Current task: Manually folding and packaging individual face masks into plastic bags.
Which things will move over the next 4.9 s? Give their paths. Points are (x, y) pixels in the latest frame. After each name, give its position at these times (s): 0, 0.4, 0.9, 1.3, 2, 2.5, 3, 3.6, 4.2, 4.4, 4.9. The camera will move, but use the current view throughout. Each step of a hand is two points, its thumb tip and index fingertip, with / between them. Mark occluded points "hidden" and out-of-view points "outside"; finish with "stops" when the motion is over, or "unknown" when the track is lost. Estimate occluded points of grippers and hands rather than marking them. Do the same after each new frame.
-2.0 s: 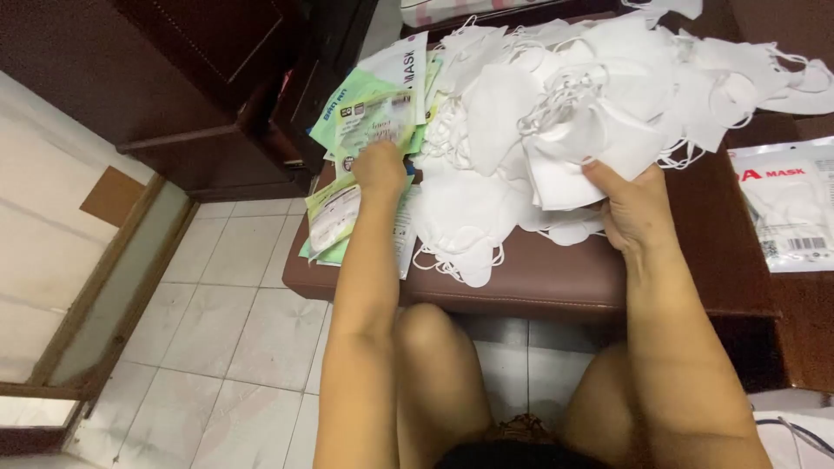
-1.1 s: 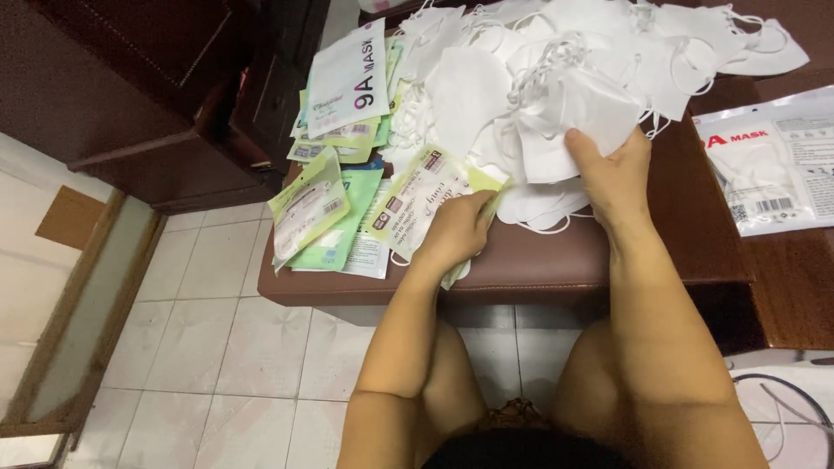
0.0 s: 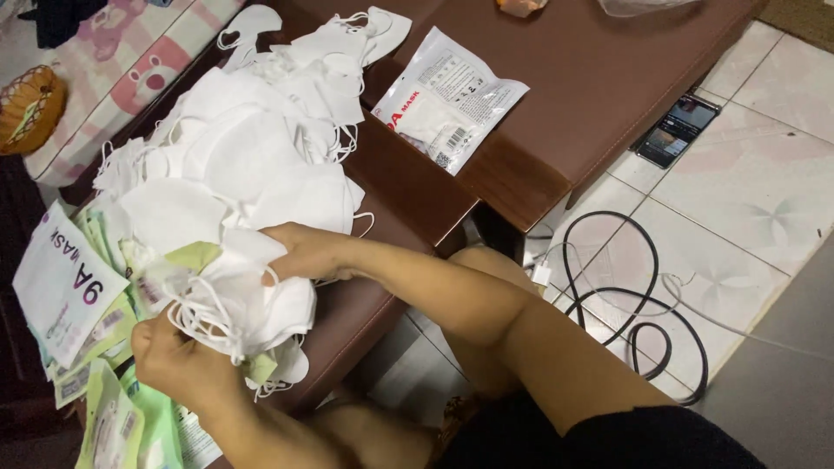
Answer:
stack of white face masks: (250, 294) (247, 264) (254, 259) hidden hidden hidden hidden hidden hidden hidden hidden
green mask pouch: (176, 276) (178, 277) (188, 271) (193, 280) (216, 265) (290, 323) (226, 312) (239, 290) (231, 293) (212, 297) (177, 294)
left hand: (213, 303)/(187, 298) (200, 290)/(191, 281) (236, 279)/(221, 266) (252, 278)/(238, 260) (298, 267)/(281, 263) (275, 312)/(217, 300) (149, 331)/(153, 345) (154, 315)/(138, 318) (169, 313)/(156, 311) (149, 322)/(144, 320) (115, 335)/(119, 326)
right hand: (272, 282)/(248, 259) (282, 260)/(254, 211) (268, 288)/(266, 237) (273, 290)/(275, 287) (301, 295)/(296, 291) (299, 294)/(291, 290) (283, 195)/(272, 170) (271, 243)/(263, 235) (267, 232)/(258, 236) (272, 290)/(266, 272) (266, 277)/(248, 244)

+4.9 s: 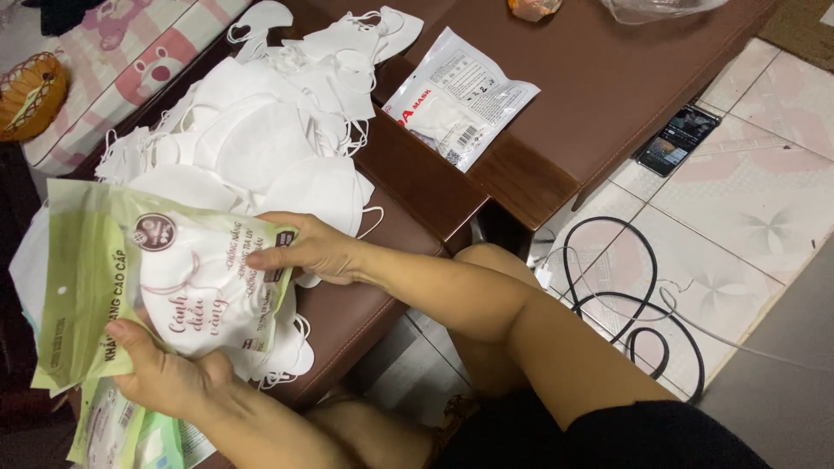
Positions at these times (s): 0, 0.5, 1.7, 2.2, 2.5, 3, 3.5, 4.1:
green mask pouch: (169, 284) (210, 238) (404, 126) (415, 127) stops
left hand: (106, 325)/(111, 316) (140, 325)/(146, 325) (105, 346)/(114, 338) (102, 353)/(111, 346) (83, 368)/(92, 359) (59, 387)/(74, 375) (103, 352)/(109, 344) (181, 303)/(171, 303)
right hand: (259, 266)/(240, 234) (257, 240)/(256, 209) (431, 103)/(478, 40) (331, 207)/(316, 189) (307, 223)/(294, 208) (251, 298)/(223, 275) (260, 301)/(245, 268) (261, 295)/(236, 270)

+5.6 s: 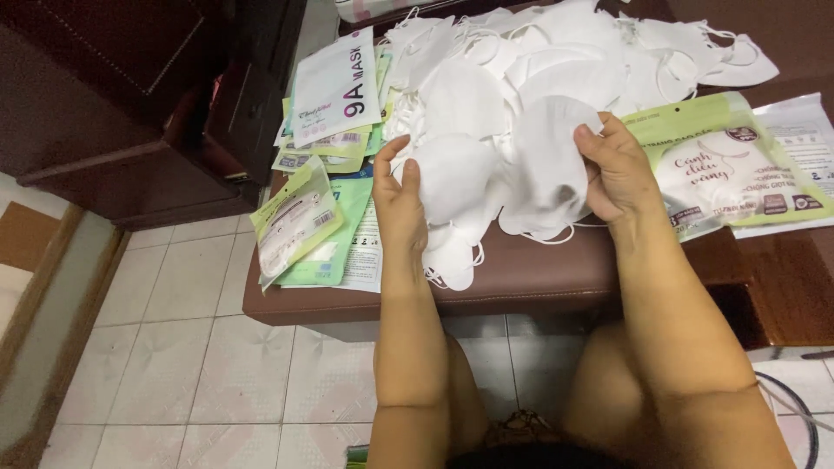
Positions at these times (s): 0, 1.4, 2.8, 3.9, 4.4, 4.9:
stack of white face masks: (450, 179) (449, 181) (475, 192) (454, 175) (468, 197) (358, 170)
white face mask: (550, 163) (551, 184) (557, 209) (548, 204) (481, 203) hidden
left hand: (409, 159)/(403, 138) (408, 174)/(426, 158) (482, 181)/(484, 157) (422, 173)/(442, 153) (462, 177)/(472, 163) (324, 185)/(329, 161)
right hand: (581, 125)/(586, 124) (570, 177)/(594, 145) (518, 186)/(508, 167) (567, 172)/(561, 148) (518, 162)/(511, 138) (483, 219)/(488, 186)

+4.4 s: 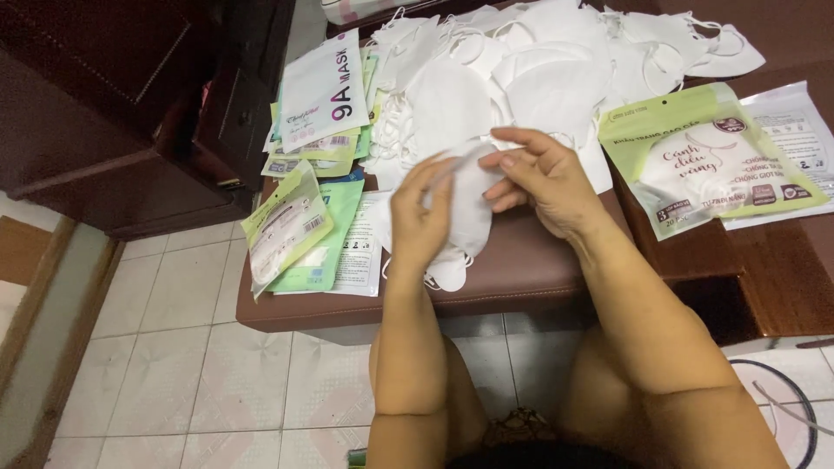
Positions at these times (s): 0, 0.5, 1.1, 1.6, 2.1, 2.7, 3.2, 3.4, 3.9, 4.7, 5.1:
stack of white face masks: (459, 195) (344, 172) (343, 174) (376, 175) (376, 183) (361, 178) (357, 181) (353, 180) (352, 183) (457, 207) (346, 178)
white face mask: hidden (438, 224) (438, 225) (489, 133) (379, 183) hidden hidden hidden hidden hidden hidden
white face mask: hidden hidden hidden hidden (452, 207) (457, 203) (493, 97) (502, 85) stops
white face mask: hidden hidden hidden hidden hidden hidden (448, 230) (448, 230) (449, 229) (458, 210) (342, 174)
left hand: (449, 176)/(458, 161) (310, 190)/(314, 166) (308, 185)/(317, 163) (342, 174)/(333, 153) (346, 172)/(293, 147) (319, 187)/(319, 167) (313, 188)/(314, 169) (311, 188)/(311, 169) (313, 187)/(314, 167) (439, 167)/(430, 151) (298, 191)/(242, 179)
right hand: (505, 158)/(498, 135) (474, 217)/(478, 183) (441, 214)/(444, 184) (529, 130)/(528, 120) (470, 190)/(470, 170) (482, 193)/(481, 180) (479, 138)/(476, 126) (462, 193)/(462, 176) (475, 193)/(476, 186) (494, 159)/(491, 152) (467, 222)/(464, 196)

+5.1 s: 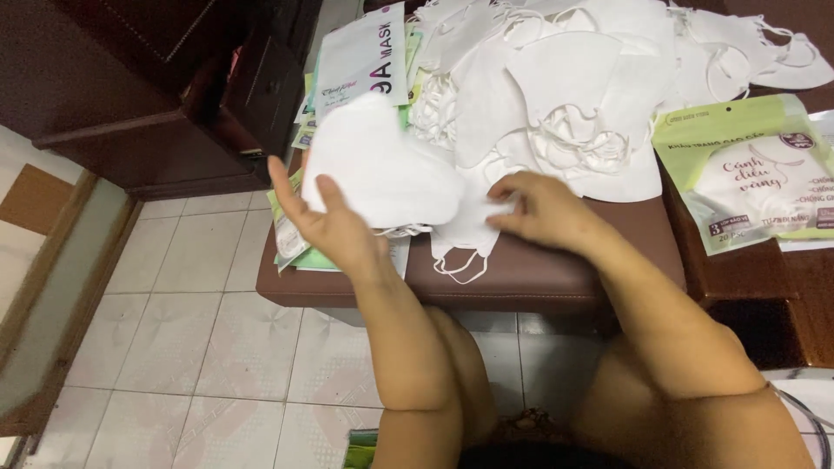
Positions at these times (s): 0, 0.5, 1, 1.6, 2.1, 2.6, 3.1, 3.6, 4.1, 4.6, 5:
stack of white face masks: (380, 167) (384, 167) (388, 171) (460, 180) (384, 172) (370, 169) (478, 187) (453, 177) (457, 180) (449, 176) (456, 174)
white face mask: (567, 81) (567, 81) (567, 81) (567, 81) (567, 81) (567, 81) (567, 81) (567, 81) (548, 83) (457, 171) hidden
white face mask: hidden (481, 209) (533, 118) (462, 173) (384, 165) (367, 161) hidden hidden hidden hidden hidden
white face mask: hidden hidden (471, 228) (468, 231) (466, 233) (484, 183) (479, 177) (453, 168) hidden hidden hidden
left hand: (330, 176)/(275, 158) (324, 179)/(320, 162) (341, 175)/(343, 154) (425, 153)/(417, 151) (328, 173)/(309, 158) (327, 187)/(324, 175) (408, 146)/(441, 148) (417, 160)/(399, 128) (419, 159)/(419, 146) (408, 157)/(406, 146) (420, 158)/(403, 128)
right hand: (497, 224)/(496, 196) (494, 225)/(490, 216) (571, 134)/(576, 124) (492, 197)/(482, 197) (477, 249)/(471, 221) (520, 194)/(512, 188) (517, 188)/(510, 179) (521, 169)/(523, 149) (519, 159)/(528, 123) (493, 195)/(489, 187) (541, 151)/(563, 118)

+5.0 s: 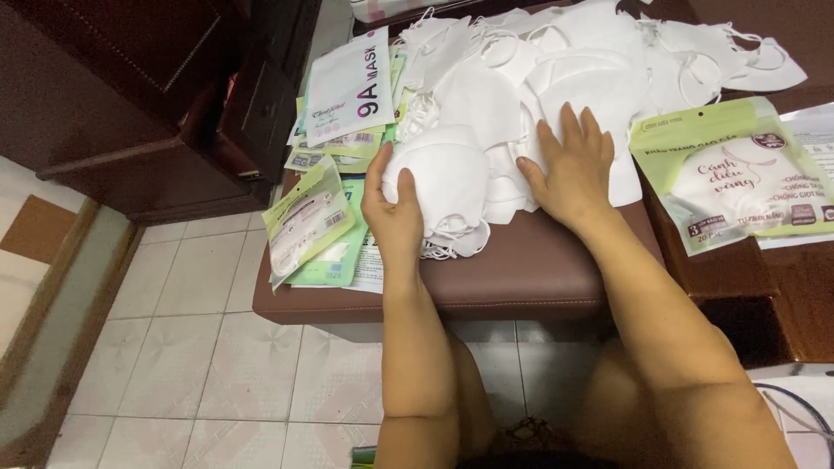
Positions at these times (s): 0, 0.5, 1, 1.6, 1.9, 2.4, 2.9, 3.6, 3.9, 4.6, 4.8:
stack of white face masks: (440, 185) (453, 189) (464, 183) (474, 232) (470, 191) (488, 209) (497, 197) (476, 190) (422, 159) (462, 165) (461, 167)
left hand: (405, 171)/(387, 143) (416, 179)/(421, 159) (425, 172)/(420, 158) (429, 170)/(428, 164) (421, 233)/(438, 154) (478, 259)/(460, 143) (490, 294)/(489, 157) (461, 176)/(428, 146) (415, 159)/(424, 142) (440, 170)/(438, 155) (439, 170)/(440, 156)
right hand: (522, 160)/(543, 127) (511, 160)/(518, 119) (486, 223)/(445, 211) (489, 206)/(483, 183) (515, 206)/(511, 188) (511, 210)/(506, 199) (520, 209)/(505, 186) (517, 214)/(505, 181) (513, 193)/(500, 147) (532, 173)/(537, 119) (530, 178)/(525, 147)

